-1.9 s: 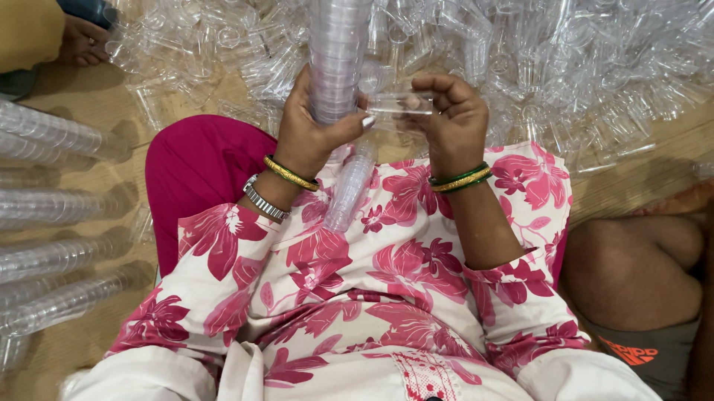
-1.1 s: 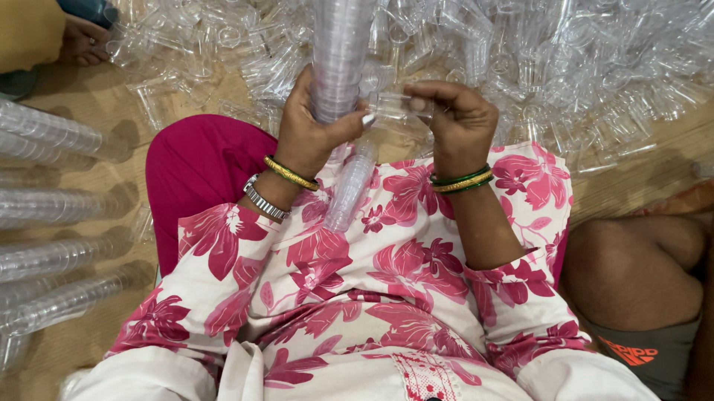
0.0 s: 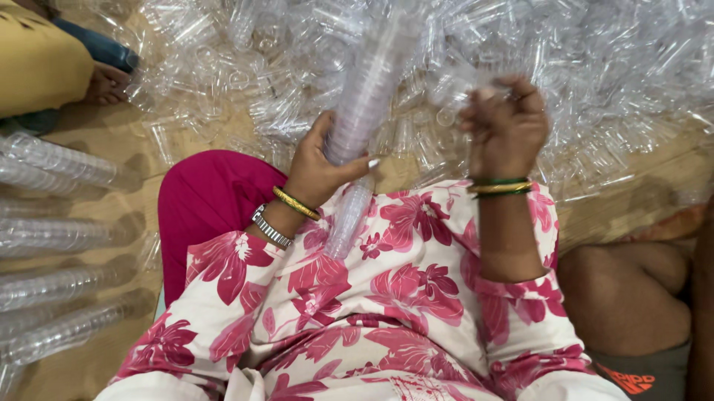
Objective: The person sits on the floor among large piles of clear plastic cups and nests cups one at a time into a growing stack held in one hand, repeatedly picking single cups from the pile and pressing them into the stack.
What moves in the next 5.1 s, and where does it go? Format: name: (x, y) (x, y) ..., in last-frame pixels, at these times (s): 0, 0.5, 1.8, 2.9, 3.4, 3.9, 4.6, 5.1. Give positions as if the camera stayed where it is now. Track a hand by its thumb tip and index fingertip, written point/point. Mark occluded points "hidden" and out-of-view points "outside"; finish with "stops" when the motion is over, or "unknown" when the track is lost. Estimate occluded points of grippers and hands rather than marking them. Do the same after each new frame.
tall stack of clear plastic cups: (371, 84) (410, 115) (349, 113) (387, 138) (435, 114) (423, 122) (415, 124) (403, 125)
clear plastic cup: (460, 89) (466, 71) hidden hidden hidden hidden hidden hidden
left hand: (369, 160)/(354, 126) (383, 185)/(369, 142) (314, 111)/(369, 135) (349, 129)/(376, 159) (368, 182)/(374, 142) (359, 168)/(345, 103) (349, 155)/(329, 88) (324, 152)/(320, 107)
right hand: (485, 92)/(502, 77) (497, 32)/(487, 37) (418, 114)/(406, 113) (422, 127)/(427, 87) (447, 135)/(444, 76) (509, 108)/(493, 82) (509, 108)/(494, 86) (493, 122)/(486, 90)

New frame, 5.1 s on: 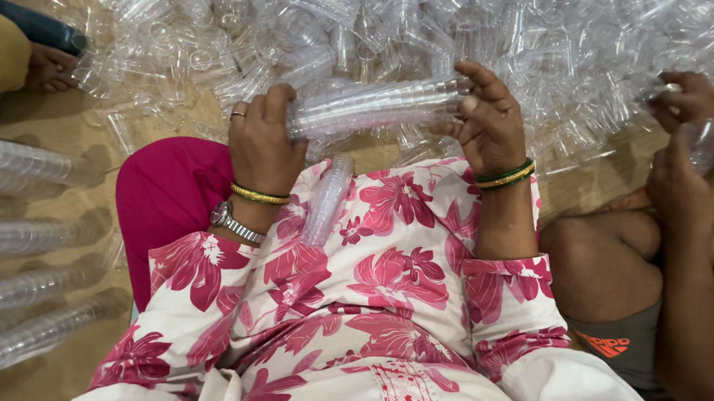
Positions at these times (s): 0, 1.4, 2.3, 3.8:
tall stack of clear plastic cups: (379, 107) (371, 103) (340, 65) (207, 116)
left hand: (301, 139)/(291, 92) (298, 124)/(275, 80) (282, 95)/(336, 144) (180, 142)/(246, 103)
right hand: (471, 100)/(463, 66) (456, 114)/(469, 66) (414, 80)/(459, 18) (388, 118)/(388, 89)

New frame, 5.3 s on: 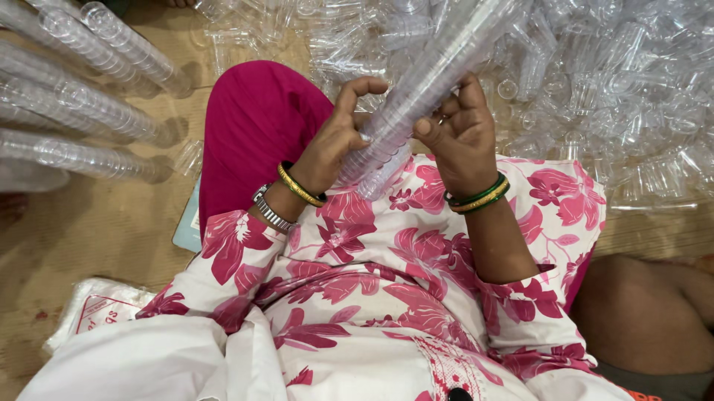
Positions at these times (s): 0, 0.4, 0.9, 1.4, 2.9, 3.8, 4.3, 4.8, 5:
tall stack of clear plastic cups: (424, 87) (425, 85) (425, 84) (428, 86) (155, 220) (121, 201) stops
short stack of clear plastic cups: hidden hidden hidden hidden (517, 75) (483, 93) (459, 100) (510, 89) (473, 85)
left hand: (361, 142)/(381, 83) (360, 144)/(378, 106) (381, 112)/(368, 114) (383, 119)/(394, 76) (144, 202)/(185, 205) (120, 236)/(141, 229) (320, 386)/(351, 328) (493, 235)/(534, 136) (452, 118)/(451, 54)
right hand: (417, 124)/(439, 70) (415, 122)/(435, 72) (402, 136)/(424, 81) (399, 141)/(423, 82) (496, 103)/(499, 81) (456, 123)/(476, 86) (442, 127)/(464, 84) (480, 112)/(514, 80) (440, 125)/(472, 86)

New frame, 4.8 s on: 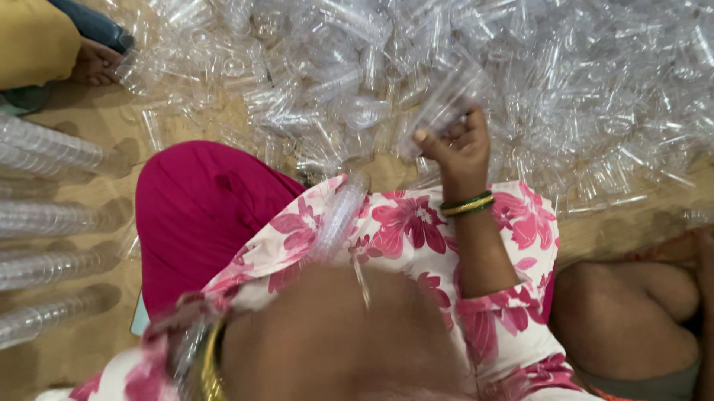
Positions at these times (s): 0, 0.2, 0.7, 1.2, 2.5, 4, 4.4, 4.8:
short stack of clear plastic cups: (444, 109) (406, 114) (353, 89) (340, 86) (344, 95) (361, 106) (365, 100) (361, 96)
left hand: (419, 294)/(429, 201) (390, 151)/(378, 89) (368, 122)/(353, 100) (360, 116)/(344, 101) (369, 133)/(367, 121) (371, 137)/(354, 106) (374, 136)/(358, 104) (370, 135)/(353, 113)
right hand: (421, 135)/(447, 100) (386, 153)/(408, 112) (377, 127)/(386, 109) (431, 129)/(432, 121) (427, 131)/(430, 121) (399, 174)/(390, 150) (398, 164)/(388, 130) (407, 145)/(416, 132)

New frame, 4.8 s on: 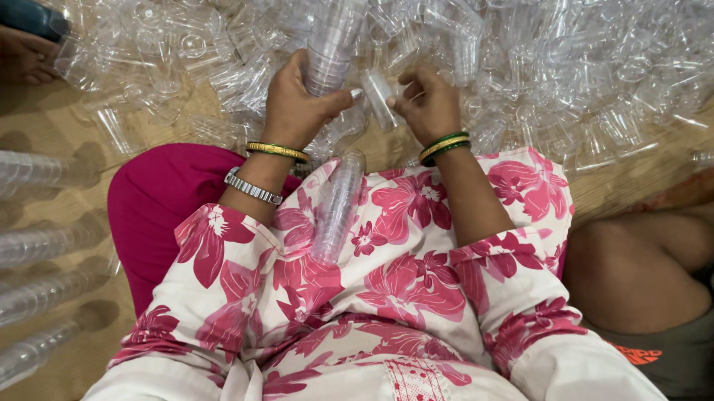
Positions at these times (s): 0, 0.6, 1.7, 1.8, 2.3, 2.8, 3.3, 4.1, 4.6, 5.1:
short stack of clear plastic cups: (335, 47) (332, 44) (328, 43) (332, 45) (326, 42) (372, 85) (325, 43) (309, 33) stops
clear plastic cup: (380, 100) (371, 81) (387, 96) (385, 98) (384, 94) (398, 75) hidden hidden hidden hidden
clear plastic cup: hidden hidden hidden hidden hidden hidden (378, 86) (387, 90) (380, 84) (370, 73)
clear plastic cup: hidden hidden hidden hidden hidden hidden hidden hidden (419, 82) (438, 114)
left hand: (351, 93)/(328, 69) (351, 91)/(329, 62) (347, 79)/(338, 73) (353, 87)/(342, 76) (363, 106)/(340, 56) (364, 126)/(347, 81) (350, 84)/(325, 56) (354, 87)/(332, 55) (356, 94)/(333, 53) (352, 90)/(322, 41)
right hand: (394, 101)/(402, 85) (390, 94)/(396, 81) (402, 81)/(403, 71) (407, 83)/(399, 73) (400, 82)/(403, 68) (423, 58)/(418, 48) (397, 74)/(395, 61) (402, 82)/(409, 68) (417, 74)/(422, 58) (465, 51)/(433, 68)

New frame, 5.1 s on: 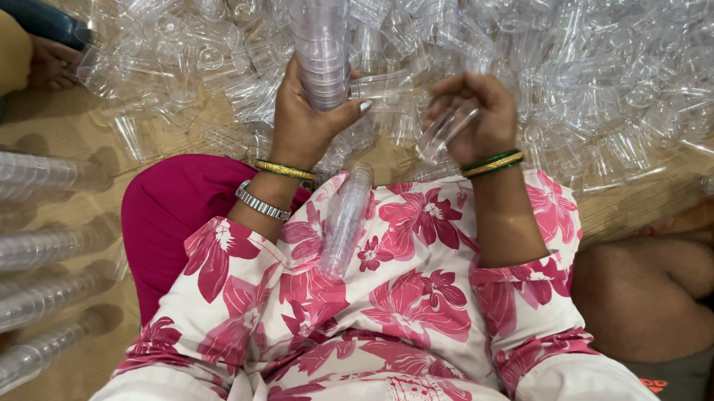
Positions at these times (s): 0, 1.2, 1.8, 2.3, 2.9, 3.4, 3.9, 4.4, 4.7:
short stack of clear plastic cups: (321, 51) (394, 114) (346, 67) (344, 61) (401, 111) (353, 66) (336, 48) (341, 49) (392, 94)
clear plastic cup: (382, 89) (420, 102) hidden hidden hidden hidden hidden hidden hidden
clear plastic cup: (446, 130) (464, 159) (405, 119) (396, 106) (440, 96) hidden hidden hidden hidden
clear plastic cup: hidden hidden hidden hidden hidden (405, 121) (392, 102) (391, 104) (530, 48)
left hand: (364, 105)/(336, 57) (379, 154)/(370, 109) (375, 126)/(360, 87) (373, 124)/(354, 73) (375, 150)/(365, 109) (369, 119)/(349, 79) (368, 111)/(348, 72) (370, 121)/(351, 67) (371, 140)/(358, 99)
right hand: (475, 71)/(443, 86) (451, 111)/(455, 65) (447, 72)/(437, 54) (425, 105)/(412, 81) (475, 105)/(484, 62) (409, 146)/(427, 127) (386, 126)/(404, 79) (407, 127)/(413, 77) (493, 67)/(527, 21)

